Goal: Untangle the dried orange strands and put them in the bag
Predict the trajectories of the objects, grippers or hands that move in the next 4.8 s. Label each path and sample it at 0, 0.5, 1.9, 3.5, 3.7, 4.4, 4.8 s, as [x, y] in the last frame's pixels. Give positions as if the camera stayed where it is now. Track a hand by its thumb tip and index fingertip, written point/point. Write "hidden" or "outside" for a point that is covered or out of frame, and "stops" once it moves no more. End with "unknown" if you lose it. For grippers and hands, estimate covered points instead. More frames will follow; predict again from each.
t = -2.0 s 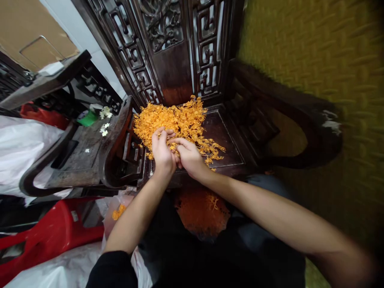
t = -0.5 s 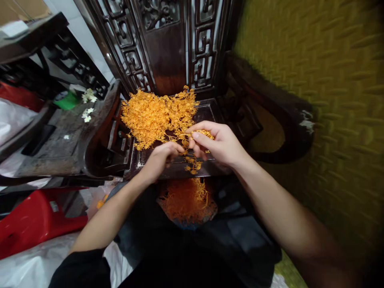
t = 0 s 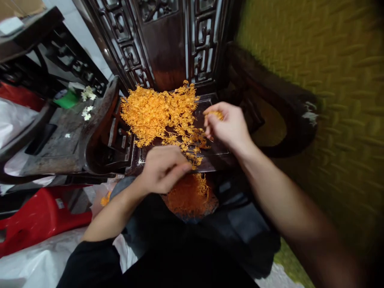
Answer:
branching orange sprig: hidden hidden outside [176, 128] [175, 134] [169, 136] [173, 129]
small orange stem: [196, 170] [203, 192] hidden hidden hidden hidden hidden
handful of orange pieces: [216, 116] [237, 117] hidden hidden [208, 108] hidden hidden
left hand: [193, 164]/[189, 172] [205, 183]/[206, 184] unknown
right hand: [204, 117]/[205, 116] [237, 90]/[232, 111] [136, 86]/[150, 47] [186, 82]/[189, 100] [205, 76]/[205, 85] [188, 96]/[188, 102] [181, 100]/[183, 109]

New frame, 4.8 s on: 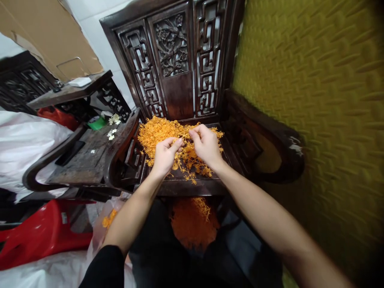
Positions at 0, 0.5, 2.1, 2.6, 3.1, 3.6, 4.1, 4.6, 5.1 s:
branching orange sprig: [185, 150] [179, 152] [182, 154] [179, 161] [184, 157] [176, 159] [171, 172] [172, 159] [165, 149]
left hand: [182, 140]/[181, 147] [178, 143]/[179, 135] [184, 147]/[176, 142] [176, 142]/[170, 142] [189, 149]/[177, 153] [178, 141]/[167, 144] [182, 162]/[171, 152] [173, 151]/[170, 147] [160, 134]/[159, 131]
right hand: [192, 129]/[193, 136] [185, 137]/[184, 135] [187, 138]/[183, 140] [198, 129]/[196, 130] [185, 136]/[180, 134] [178, 145]/[173, 144] [179, 145]/[179, 148] [177, 166]/[176, 168] [181, 162]/[187, 166]

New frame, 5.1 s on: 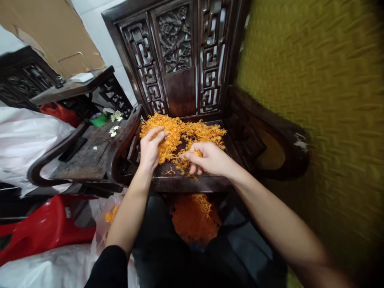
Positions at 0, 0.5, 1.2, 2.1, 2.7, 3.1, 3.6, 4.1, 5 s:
branching orange sprig: [168, 144] [184, 155] [189, 156] [176, 157] [169, 151] [168, 160] [168, 164] [166, 160] [190, 171]
handful of orange pieces: [197, 154] [199, 147] [202, 138] [203, 146] [217, 130] [198, 147] hidden hidden hidden
left hand: [162, 129]/[161, 126] [175, 134]/[184, 134] [190, 148]/[185, 146] [163, 125]/[162, 127] [149, 126]/[147, 129] [157, 127]/[155, 128] [154, 124]/[153, 126] [146, 127]/[144, 129] [187, 159]/[185, 159]
right hand: [184, 156]/[190, 161] [184, 147]/[178, 142] [194, 129]/[195, 135] [206, 122]/[198, 140] [202, 126]/[205, 135] [185, 142]/[180, 134] [172, 178]/[172, 179] [171, 163]/[170, 154] [194, 148]/[194, 154]

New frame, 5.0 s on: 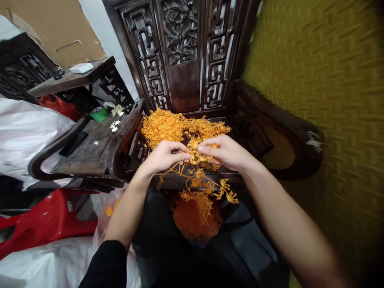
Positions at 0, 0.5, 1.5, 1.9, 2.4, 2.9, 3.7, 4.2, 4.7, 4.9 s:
branching orange sprig: [195, 170] [185, 152] [181, 158] [186, 151] [177, 157] [180, 167] [166, 167] [176, 148] [168, 141] [165, 142]
handful of orange pieces: hidden [241, 124] [199, 151] [201, 141] [215, 135] [252, 100] [221, 135] [212, 143] [191, 151] [194, 150]
left hand: [192, 157]/[189, 157] [184, 145]/[176, 147] [183, 135]/[176, 141] [181, 130]/[174, 142] [184, 137]/[173, 143] [184, 144]/[175, 147] [153, 167]/[157, 163] [167, 144]/[163, 148] [163, 136]/[157, 142] [158, 135]/[153, 141]
right hand: [199, 146]/[198, 152] [232, 109]/[229, 119] [190, 133]/[186, 132] [186, 135]/[191, 139] [206, 122]/[203, 122] [246, 93]/[234, 100] [210, 130]/[206, 127] [199, 140]/[195, 137] [180, 157]/[180, 147] [186, 146]/[188, 152]

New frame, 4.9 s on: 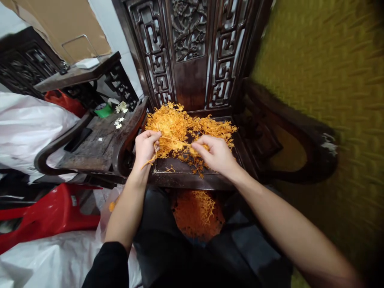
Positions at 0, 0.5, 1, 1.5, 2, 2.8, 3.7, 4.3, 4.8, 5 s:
branching orange sprig: [171, 140] [148, 126] [170, 124] [182, 123] [184, 123] [178, 118] [178, 119] [171, 121] [207, 135] [207, 134]
handful of orange pieces: [200, 148] [208, 144] [217, 138] hidden hidden hidden [210, 141] [246, 127] [224, 140] [221, 144]
left hand: [164, 133]/[158, 138] [151, 127]/[147, 133] [168, 127]/[163, 134] [177, 129]/[168, 138] [184, 129]/[175, 138] [176, 129]/[166, 141] [178, 131]/[167, 140] [178, 131]/[170, 140] [199, 139]/[191, 147] [200, 141]/[192, 149]

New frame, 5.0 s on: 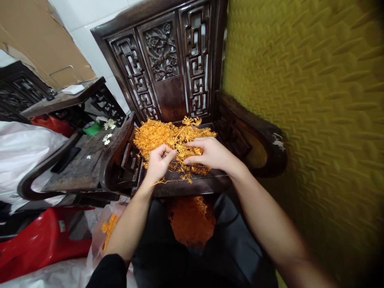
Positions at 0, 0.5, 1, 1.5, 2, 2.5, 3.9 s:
branching orange sprig: [183, 144] [179, 152] [173, 135] [176, 146] [166, 135] [176, 140] [156, 139]
handful of orange pieces: [196, 151] [207, 142] [218, 133] [198, 146] [227, 121] [209, 142] [183, 150]
left hand: [177, 151]/[172, 158] [177, 153]/[170, 158] [166, 152]/[163, 156] [169, 150]/[167, 155] [161, 146]/[159, 153] [166, 146]/[161, 143] [155, 136]/[154, 142]
right hand: [183, 162]/[182, 146] [186, 139]/[187, 143] [211, 124]/[208, 125] [184, 150]/[187, 145] [222, 116]/[222, 123] [204, 129]/[208, 134] [175, 149]/[181, 153]

